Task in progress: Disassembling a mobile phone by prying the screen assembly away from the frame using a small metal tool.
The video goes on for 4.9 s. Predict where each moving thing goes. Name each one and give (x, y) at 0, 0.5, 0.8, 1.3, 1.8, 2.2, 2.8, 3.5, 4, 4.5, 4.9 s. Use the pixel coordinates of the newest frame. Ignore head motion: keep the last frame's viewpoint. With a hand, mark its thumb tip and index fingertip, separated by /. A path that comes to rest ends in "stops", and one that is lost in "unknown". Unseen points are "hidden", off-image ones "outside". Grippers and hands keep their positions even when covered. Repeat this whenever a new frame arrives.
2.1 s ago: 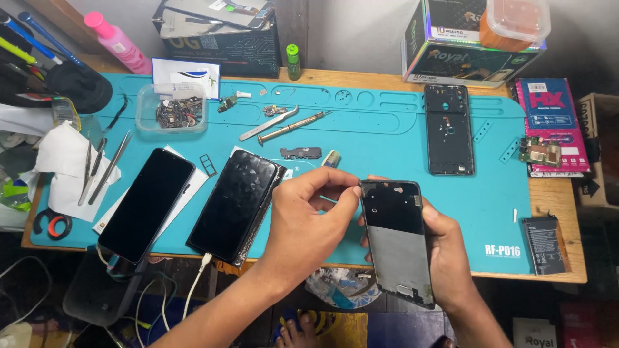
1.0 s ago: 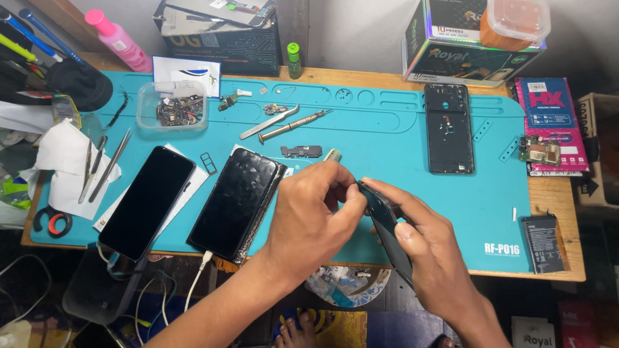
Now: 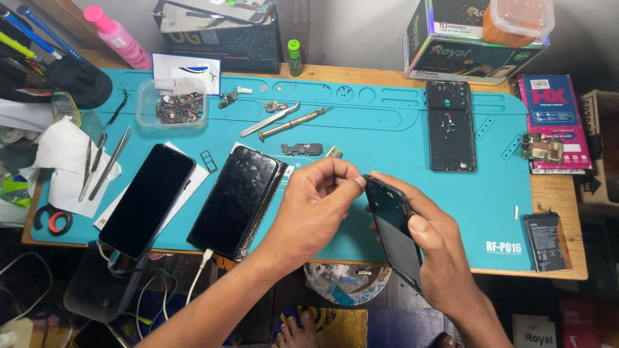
black and silver phone frame: (396, 233) (402, 236) (411, 234) (405, 236) (398, 235) (405, 237) (446, 228) (444, 231) (434, 237) (430, 237) (427, 237)
left hand: (361, 177)/(361, 189) (361, 180)/(358, 192) (367, 187)/(361, 189) (364, 178)/(360, 189) (351, 179)/(353, 189) (344, 171)/(354, 193) (359, 184)/(349, 195) (361, 186)/(366, 192) (379, 190)/(387, 208) (375, 196)/(384, 210) (377, 189)/(380, 202)
right hand: (412, 212)/(373, 179) (426, 200)/(380, 177) (439, 191)/(378, 174) (431, 191)/(382, 181) (408, 191)/(374, 173) (417, 185)/(380, 191) (469, 168)/(399, 176) (469, 172)/(396, 179) (463, 186)/(390, 187) (457, 183)/(387, 190) (451, 179)/(382, 182)

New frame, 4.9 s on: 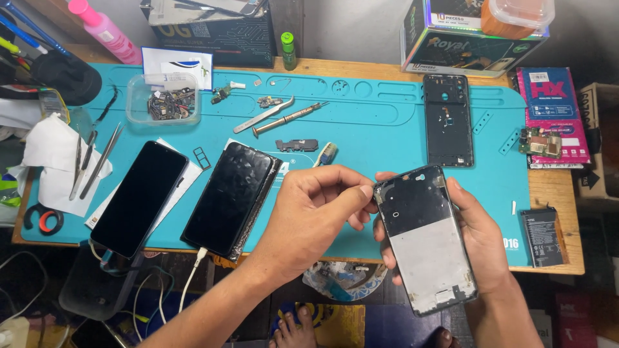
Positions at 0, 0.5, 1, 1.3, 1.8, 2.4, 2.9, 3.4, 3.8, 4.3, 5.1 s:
black and silver phone frame: (424, 237) (439, 243) (429, 203) (439, 192) (471, 185) (452, 185) (452, 188) (467, 185) (467, 186) stops
left hand: (373, 188)/(375, 202) (386, 195)/(388, 206) (381, 216)/(388, 226) (372, 228)/(382, 228) (366, 221)/(363, 226) (328, 203)/(326, 196) (355, 209)/(350, 211) (344, 201)/(344, 192) (342, 203)/(339, 214) (341, 182)/(341, 188) (335, 157)/(336, 169)
right hand: (448, 177)/(379, 180) (419, 184)/(385, 191) (479, 164)/(406, 159) (494, 165)/(452, 130) (533, 172)/(474, 137) (510, 176)/(436, 154) (510, 185)/(435, 163) (528, 189)/(465, 149) (525, 188)/(453, 160) (525, 188)/(454, 158) (522, 189)/(450, 162)

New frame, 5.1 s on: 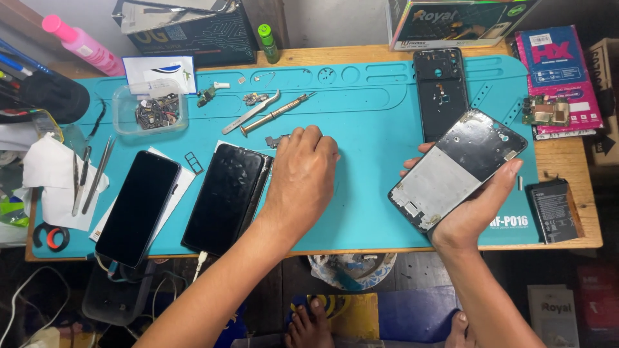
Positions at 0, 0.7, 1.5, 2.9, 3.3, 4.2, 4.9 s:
black and silver phone frame: (458, 170) (457, 170) (452, 169) (454, 169) (453, 169) (451, 169) (437, 170)
curved silver tweezers: (251, 113) (251, 113) (251, 113) (251, 113) (251, 113) (252, 109) (323, 202)
left hand: (324, 149)/(326, 161) (290, 141)/(293, 139) (294, 127)/(291, 123) (294, 133)/(300, 125) (272, 129)/(277, 130) (263, 107)/(262, 105) (341, 196)/(347, 207)
right hand: (518, 166)/(442, 143) (519, 166)/(441, 143) (511, 162)/(436, 143) (512, 163)/(435, 145) (512, 163)/(437, 143) (508, 164)/(435, 143) (437, 175)/(450, 135)

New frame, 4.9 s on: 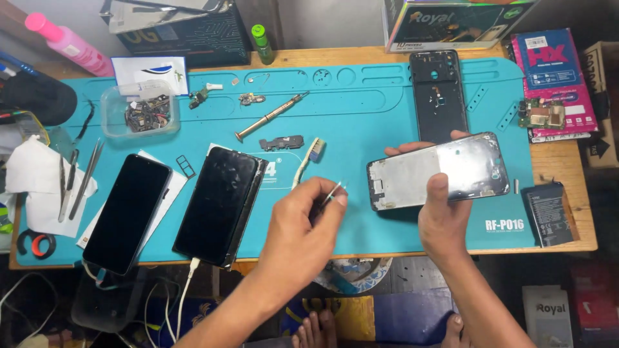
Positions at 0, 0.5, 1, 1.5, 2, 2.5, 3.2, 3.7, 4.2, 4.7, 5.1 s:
black and silver phone frame: (438, 172) (483, 217) (479, 237) (425, 177) (425, 176) stops
curved silver tweezers: (324, 203) (342, 227) (376, 237) (344, 220) (345, 217) (349, 212) (352, 207) (352, 200) (350, 192) (303, 176) (318, 171)
green and white toothbrush: (300, 175) (300, 175) (300, 175) (300, 175) (300, 175) (300, 175) (300, 175) (300, 175) (300, 175) (309, 177) (296, 153)
left hand: (341, 197)/(347, 208) (362, 260)/(338, 232) (371, 250)/(380, 231) (350, 211)/(354, 214) (354, 210)/(350, 215) (356, 210)/(353, 215) (357, 208)/(355, 208) (355, 200)/(355, 204) (353, 193)/(352, 196) (305, 177)/(297, 170) (314, 181)/(317, 163)
right hand: (439, 177)/(451, 138) (504, 231)/(500, 180) (460, 244)/(500, 201) (404, 184)/(429, 145) (411, 178)/(431, 148) (408, 175)/(427, 144) (422, 171)/(430, 147) stops

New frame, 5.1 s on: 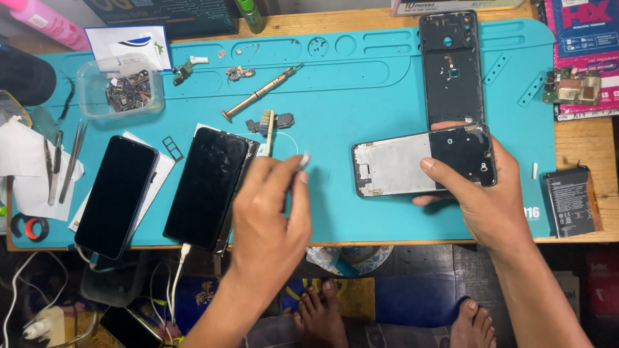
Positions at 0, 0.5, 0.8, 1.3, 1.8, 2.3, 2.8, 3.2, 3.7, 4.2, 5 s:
curved silver tweezers: (298, 168) (327, 194) (332, 183) (332, 186) (331, 184) (332, 178) (329, 181) (329, 182) (328, 177) stops
left hand: (300, 175)/(304, 154) (341, 190)/(339, 193) (342, 182)/(341, 180) (340, 185)/(339, 186) (341, 183)/(339, 185) (342, 175)/(340, 175) (341, 177)/(339, 182) (340, 178)/(337, 184) (340, 175)/(337, 179) stops
right hand: (424, 160)/(434, 132) (422, 161)/(435, 120) (425, 159)/(435, 127) stops

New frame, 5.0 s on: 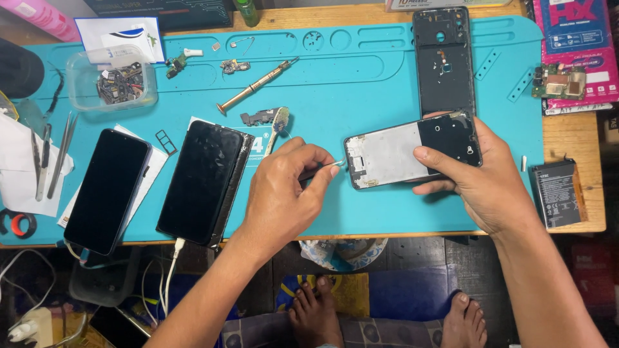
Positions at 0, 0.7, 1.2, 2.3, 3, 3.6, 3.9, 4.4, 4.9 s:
left hand: (333, 167)/(331, 172) (334, 162)/(333, 168) (334, 155)/(332, 158) (334, 164)/(334, 166) (333, 162)/(331, 166) (336, 171)/(337, 174) (334, 160)/(332, 167) (338, 177)/(339, 177) (335, 173)/(335, 177)

